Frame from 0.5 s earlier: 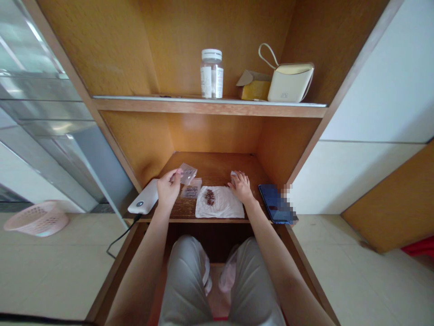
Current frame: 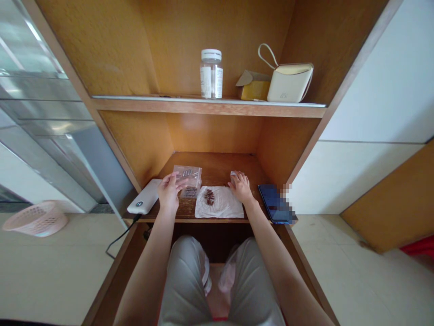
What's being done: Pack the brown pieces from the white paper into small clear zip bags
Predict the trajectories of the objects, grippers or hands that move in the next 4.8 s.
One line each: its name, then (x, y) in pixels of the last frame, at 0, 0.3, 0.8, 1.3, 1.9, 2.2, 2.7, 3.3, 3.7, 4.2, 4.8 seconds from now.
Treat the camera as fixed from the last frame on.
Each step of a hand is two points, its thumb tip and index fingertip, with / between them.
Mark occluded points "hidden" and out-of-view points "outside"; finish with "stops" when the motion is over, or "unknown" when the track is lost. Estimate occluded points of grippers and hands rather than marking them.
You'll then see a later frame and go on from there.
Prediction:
small clear zip bag: (189, 177) (189, 185) (193, 191) (192, 193) (196, 192) (199, 194) (197, 196) (196, 197) (200, 195) (197, 191) (192, 193)
left hand: (176, 173)/(178, 175) (178, 182)/(179, 183) (182, 188)/(183, 188) (183, 188)/(184, 188) (186, 190)/(180, 179) (193, 194)/(195, 190) (197, 198)/(198, 198) (197, 200)/(198, 199) (195, 197)/(195, 197) (185, 191)/(185, 193) (195, 203)/(194, 186)
right hand: (230, 183)/(230, 176) (230, 183)/(230, 176) (223, 182)/(219, 181) (204, 195)/(203, 202) (205, 193)/(204, 195) (207, 191)/(205, 193) (201, 197)/(200, 200) (199, 199)/(199, 200) (210, 193)/(207, 193) (206, 189)/(205, 190) (199, 192)/(199, 195)

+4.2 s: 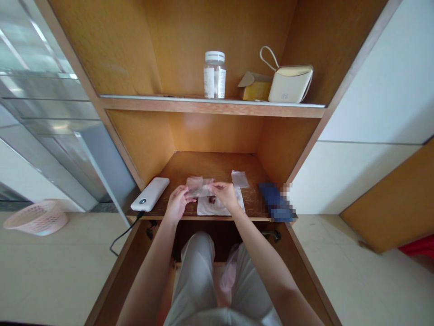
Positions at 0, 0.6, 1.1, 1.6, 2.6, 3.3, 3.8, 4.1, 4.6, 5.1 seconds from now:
small clear zip bag: (200, 188) (195, 191) (194, 190) (196, 190) (201, 191) (200, 190) (200, 188) (200, 189) (199, 201) (198, 198)
left hand: (188, 188)/(188, 191) (198, 201)/(196, 184) (194, 195)/(192, 184) (195, 195)/(193, 185) (206, 198)/(201, 186) (199, 197)/(196, 186) (200, 197)/(199, 183) (198, 194)/(200, 184) (201, 197)/(203, 194) (197, 193)/(201, 191)
right hand: (208, 187)/(207, 188) (201, 189)/(201, 193) (221, 179)/(218, 176) (219, 182)/(216, 177) (219, 181)/(212, 180) (211, 187)/(209, 189) (215, 187)/(211, 187) (214, 188)/(211, 187) (204, 192)/(200, 189) (206, 191)/(204, 193)

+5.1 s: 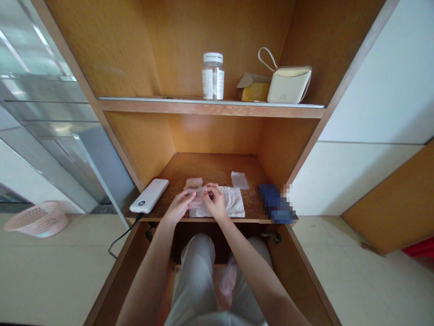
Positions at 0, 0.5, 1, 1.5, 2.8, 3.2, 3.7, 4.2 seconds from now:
small clear zip bag: (197, 199) (198, 199) (199, 199) (201, 198) (198, 207) (198, 209) (199, 203) (200, 200)

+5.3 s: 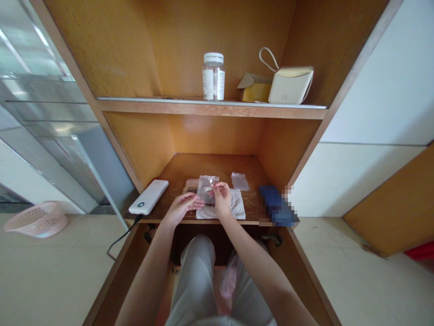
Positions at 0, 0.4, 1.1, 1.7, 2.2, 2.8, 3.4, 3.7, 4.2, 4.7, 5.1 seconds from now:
small clear zip bag: (207, 189) (223, 177) (238, 179) stops
left hand: (198, 197)/(199, 199) (197, 197)/(199, 199) (198, 196)/(199, 199) (197, 196)/(198, 199) (197, 196)/(198, 198) (197, 196)/(198, 199) (197, 197)/(198, 199) (196, 196)/(198, 198) (196, 196)/(197, 197) (188, 187)/(187, 183) (194, 192)/(196, 190)
right hand: (215, 186)/(217, 186) (228, 177)/(230, 176) (242, 180)/(242, 174) (234, 185)/(238, 174) (234, 186)/(237, 175) stops

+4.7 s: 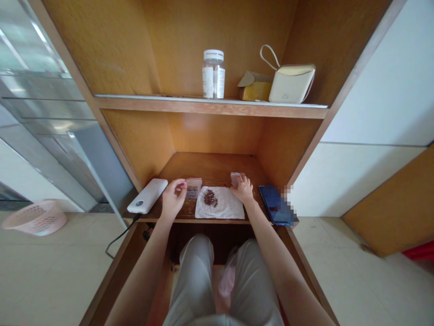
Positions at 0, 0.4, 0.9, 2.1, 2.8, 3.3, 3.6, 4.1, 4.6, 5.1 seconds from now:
small clear zip bag: (193, 187) (194, 187) (192, 179) (196, 192) (197, 198) (197, 200) (197, 200) stops
left hand: (187, 186)/(186, 182) (194, 191)/(196, 189) (181, 178)/(180, 177) (186, 191)/(186, 190) (197, 196)/(198, 195) (195, 195)/(196, 197) (195, 198)/(197, 198) stops
right hand: (233, 187)/(235, 177) (233, 185)/(234, 175) (234, 185)/(234, 175) (206, 197)/(205, 199) (202, 194)/(198, 194) (194, 205)/(193, 195) (197, 201)/(194, 195) (201, 197)/(199, 200) (202, 196)/(200, 200) (208, 190)/(206, 191)

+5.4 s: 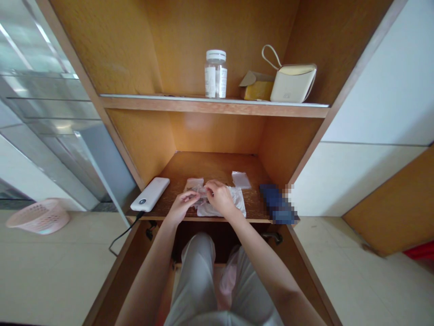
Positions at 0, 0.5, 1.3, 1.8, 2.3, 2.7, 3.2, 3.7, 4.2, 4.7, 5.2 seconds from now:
left hand: (200, 197)/(200, 196) (193, 193)/(192, 190) (199, 201)/(197, 184) (194, 196)/(191, 184) (199, 196)/(194, 186) (206, 197)/(199, 185) (207, 196)/(201, 182) (207, 194)/(200, 180) (199, 193)/(195, 183) (201, 195)/(197, 182) (200, 194)/(200, 186)
right hand: (208, 190)/(203, 191) (213, 183)/(210, 182) (204, 185)/(203, 188) (216, 177)/(214, 178) (220, 178)/(214, 178) (217, 179)/(211, 181) (215, 180)/(210, 183) (217, 180)/(211, 183) (212, 186)/(209, 189) (215, 186)/(211, 186) (216, 186)/(212, 184)

